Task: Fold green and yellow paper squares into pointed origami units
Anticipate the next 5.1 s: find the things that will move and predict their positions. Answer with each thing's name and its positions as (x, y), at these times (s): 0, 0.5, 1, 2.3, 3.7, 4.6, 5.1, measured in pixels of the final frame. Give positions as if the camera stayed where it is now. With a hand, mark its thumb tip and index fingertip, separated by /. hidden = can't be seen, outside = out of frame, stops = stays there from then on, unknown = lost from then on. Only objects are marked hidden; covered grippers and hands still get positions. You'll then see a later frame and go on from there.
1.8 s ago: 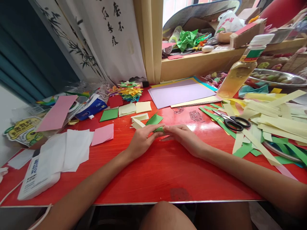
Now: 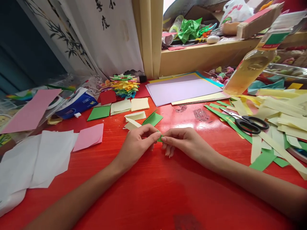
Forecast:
small green origami unit: (160, 138) (160, 133) (156, 134) (170, 109) stops
green paper square: hidden hidden hidden (153, 120) (168, 128) (169, 138) (170, 140)
left hand: (162, 133)/(159, 140) (159, 130)/(154, 140) (161, 134)/(158, 141) (145, 121)/(143, 118) (160, 131)/(160, 130) (156, 142)/(162, 140) (157, 145)/(164, 144)
right hand: (162, 138)/(162, 147) (163, 134)/(164, 144) (162, 138)/(165, 150) (174, 116)/(179, 136) (174, 128)/(170, 134) (171, 125)/(166, 132) (171, 126)/(164, 132)

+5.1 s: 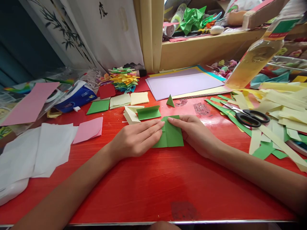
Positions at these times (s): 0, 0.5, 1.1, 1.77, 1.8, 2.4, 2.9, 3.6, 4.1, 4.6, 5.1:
green paper square: (169, 132) (170, 133) (168, 138) (168, 140) (168, 140) (167, 135) (165, 135) (159, 134) (161, 137) stops
left hand: (156, 137)/(163, 136) (156, 138)/(164, 135) (161, 127)/(163, 124) (162, 126)/(160, 127) (162, 126)/(160, 128) (158, 122)/(159, 125) (158, 122)/(157, 125) (158, 120)/(156, 123) (159, 122)/(157, 126) (159, 123)/(158, 126) (160, 122)/(157, 129)
right hand: (170, 118)/(163, 125) (167, 123)/(163, 125) (164, 129)/(159, 126) (164, 129)/(166, 134) (163, 130)/(166, 135) (169, 123)/(160, 115) (170, 118)/(159, 115) (167, 122)/(157, 125) (165, 125)/(156, 127) (164, 127)/(156, 126) (164, 131)/(155, 126)

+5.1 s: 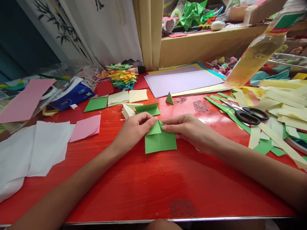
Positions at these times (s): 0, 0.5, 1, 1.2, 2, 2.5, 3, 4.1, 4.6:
green paper square: (161, 137) (160, 139) (159, 139) (159, 139) (155, 135) (174, 118) (166, 124) (164, 132) (161, 134)
left hand: (159, 119)/(155, 127) (160, 122)/(157, 127) (158, 121)/(155, 128) (158, 121)/(155, 128) (154, 115)/(151, 121) (160, 122)/(158, 126) (161, 125)/(157, 127) (156, 116)/(156, 125) (157, 117)/(156, 124)
right hand: (162, 129)/(154, 124) (163, 123)/(157, 129) (162, 124)/(165, 134) (161, 126)/(163, 134) (162, 124)/(164, 132) (172, 111)/(169, 110) (169, 117)/(161, 114) (167, 117)/(157, 117) (164, 123)/(161, 131)

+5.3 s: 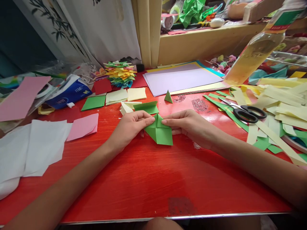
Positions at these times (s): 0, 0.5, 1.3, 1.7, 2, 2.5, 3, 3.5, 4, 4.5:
green paper square: (160, 130) (160, 134) (160, 136) (154, 140) (156, 124) (164, 113) (160, 122) (161, 121) (164, 124) (162, 130)
left hand: (156, 118)/(155, 124) (158, 120)/(156, 125) (160, 120)/(157, 126) (158, 119)/(155, 123) (150, 111)/(149, 115) (152, 115)/(150, 118) (156, 119)/(152, 119) (154, 117)/(157, 108) (155, 117)/(160, 117) (159, 123)/(160, 120)
right hand: (163, 121)/(156, 121) (163, 119)/(159, 128) (162, 122)/(159, 129) (157, 130)/(162, 136) (164, 117)/(167, 126) (164, 116)/(165, 123) (165, 116)/(167, 123) (169, 112)/(162, 108) (169, 110)/(163, 111) (166, 117)/(161, 116)

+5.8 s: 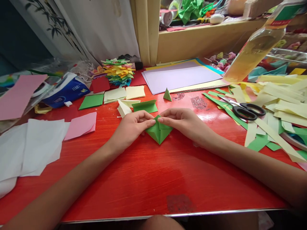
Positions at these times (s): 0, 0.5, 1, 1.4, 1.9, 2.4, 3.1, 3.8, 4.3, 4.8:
green paper square: (159, 130) (160, 129) (158, 117) (159, 114) (157, 116) (154, 115) (150, 124) (156, 115) (154, 122) (157, 115)
left hand: (158, 120)/(156, 124) (157, 119)/(156, 121) (154, 114)/(152, 113) (156, 119)/(156, 113) (155, 118)/(153, 112) (146, 111)/(151, 111) (155, 120)/(158, 108) (156, 119)/(152, 118) (155, 117)/(152, 125) (152, 116)/(154, 111)
right hand: (161, 118)/(159, 123) (160, 119)/(159, 123) (161, 117)/(162, 121) (163, 113)/(164, 119) (163, 116)/(158, 113) (168, 118)/(157, 117) (160, 120)/(161, 128) (165, 113)/(164, 117) (162, 118)/(159, 123) (166, 113)/(163, 113)

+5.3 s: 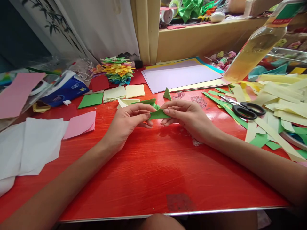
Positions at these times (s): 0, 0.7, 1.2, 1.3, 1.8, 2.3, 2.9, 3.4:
left hand: (150, 115)/(155, 111) (155, 114)/(157, 113) (156, 116)/(155, 116) (156, 116)/(155, 116) (156, 116)/(156, 116) (156, 117)/(155, 117) (155, 117)/(155, 113) (154, 119)/(157, 106)
right hand: (167, 110)/(162, 109) (163, 115)/(158, 114) (163, 114)/(160, 116) (165, 111)/(162, 112) (163, 113)/(167, 116) (163, 112)/(165, 113) (160, 114)/(162, 121) (162, 114)/(159, 121)

